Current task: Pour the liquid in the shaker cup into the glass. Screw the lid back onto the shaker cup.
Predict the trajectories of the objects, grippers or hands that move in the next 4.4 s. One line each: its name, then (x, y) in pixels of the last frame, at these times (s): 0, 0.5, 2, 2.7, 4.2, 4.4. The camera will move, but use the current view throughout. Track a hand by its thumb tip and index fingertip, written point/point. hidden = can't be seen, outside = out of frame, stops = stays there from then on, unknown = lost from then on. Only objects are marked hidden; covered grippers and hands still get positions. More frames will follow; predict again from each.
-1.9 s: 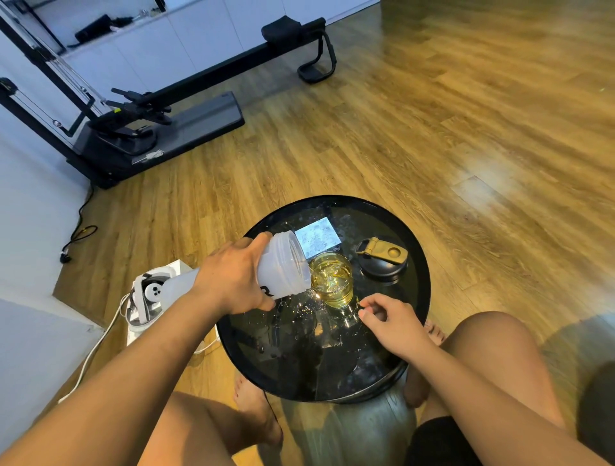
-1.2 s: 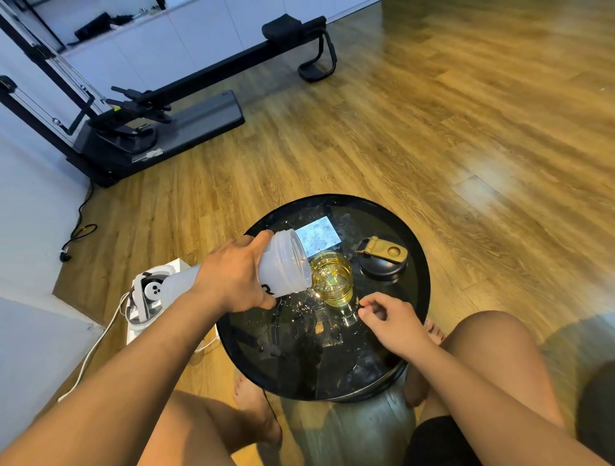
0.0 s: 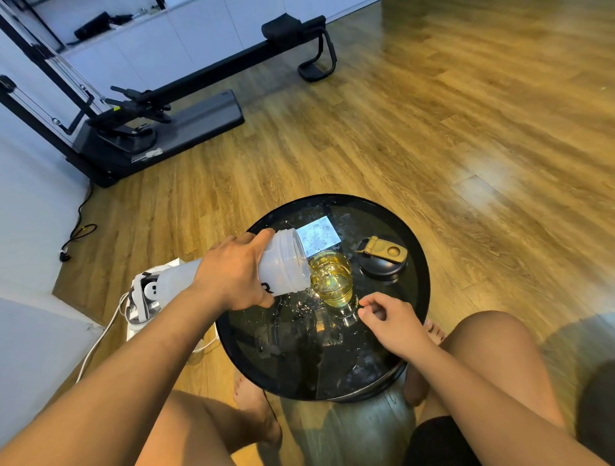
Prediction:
translucent plastic shaker cup: (235, 272) (234, 270) (235, 239) (238, 228) (261, 292) (264, 294)
left hand: (273, 300)/(273, 234) (272, 299)/(273, 234) (261, 279)/(280, 215) (269, 269)/(291, 214) (290, 298)/(231, 270) (293, 304)/(237, 273)

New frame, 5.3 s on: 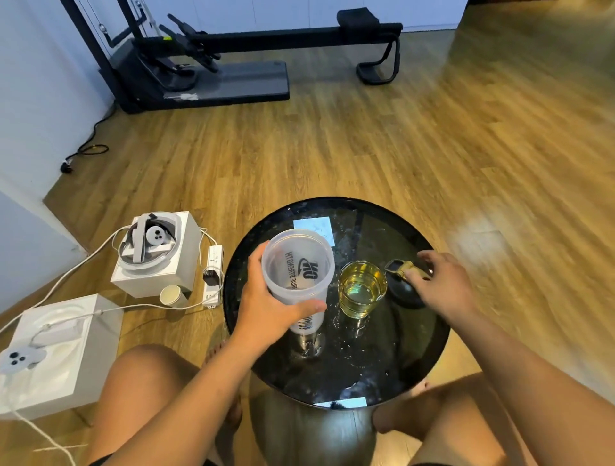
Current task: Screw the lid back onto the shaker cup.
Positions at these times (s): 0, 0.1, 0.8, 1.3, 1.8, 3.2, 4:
translucent plastic shaker cup: (301, 284) (300, 284) (298, 284) (297, 292) (293, 304) (294, 302) (296, 317)
black shaker lid with gold flip cap: (409, 282) (408, 283) (418, 287) (307, 227) (291, 262) (288, 260) (292, 266)
left hand: (327, 308)/(278, 245) (324, 305)/(281, 247) (321, 310)/(283, 248) (323, 309)/(283, 250) (319, 310)/(285, 259) (319, 310)/(284, 262) (320, 312)/(279, 260)
right hand: (405, 270)/(418, 256) (399, 272)/(419, 255) (405, 276)/(429, 275) (292, 239)/(312, 203) (270, 277)/(286, 239) (274, 277)/(285, 239) (262, 267)/(303, 236)

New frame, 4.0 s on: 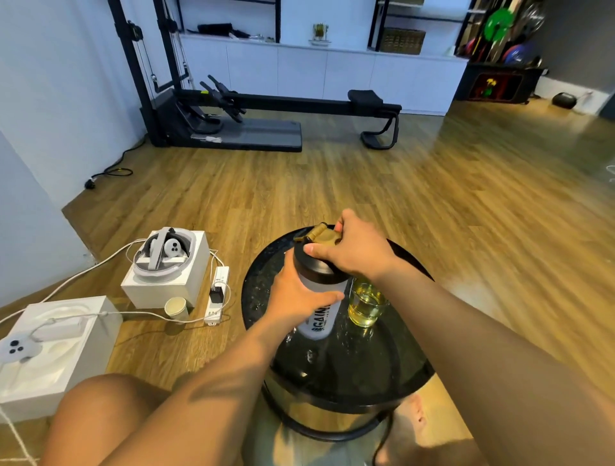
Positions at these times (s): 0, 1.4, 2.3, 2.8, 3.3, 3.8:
right hand: (304, 245)/(335, 229) (311, 240)/(339, 237) (328, 265)/(329, 233) (300, 246)/(328, 239) (300, 242)/(320, 239) (294, 236)/(315, 235)

